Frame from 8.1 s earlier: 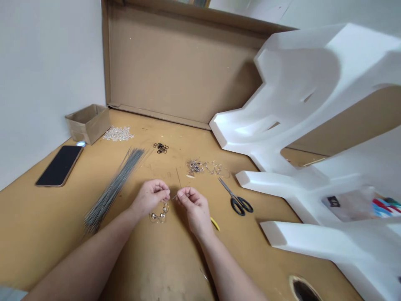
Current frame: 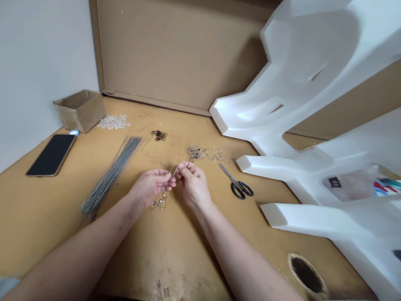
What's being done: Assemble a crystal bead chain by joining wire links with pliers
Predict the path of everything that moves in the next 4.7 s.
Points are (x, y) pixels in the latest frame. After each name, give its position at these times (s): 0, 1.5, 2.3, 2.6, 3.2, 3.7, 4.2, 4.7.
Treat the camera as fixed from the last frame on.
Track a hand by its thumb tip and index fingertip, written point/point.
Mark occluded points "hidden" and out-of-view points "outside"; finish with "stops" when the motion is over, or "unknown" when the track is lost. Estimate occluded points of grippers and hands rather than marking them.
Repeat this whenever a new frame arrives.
thin shiny wire: (175, 171) (185, 167) (183, 170) (197, 157) (195, 163) (187, 172) (187, 172) (188, 165)
left hand: (170, 176)/(170, 176) (175, 184)/(174, 184) (174, 186)/(176, 185) (175, 188)/(174, 186) (177, 186)/(176, 189) (177, 186)/(176, 190) (178, 187)/(175, 190) (172, 182)/(168, 189)
right hand: (177, 164)/(180, 169) (179, 169)/(180, 172) (180, 170)/(181, 176) (179, 171)/(181, 175) (181, 172)/(181, 176) (182, 172)/(181, 173) (182, 172)/(181, 173) (175, 168)/(177, 171)

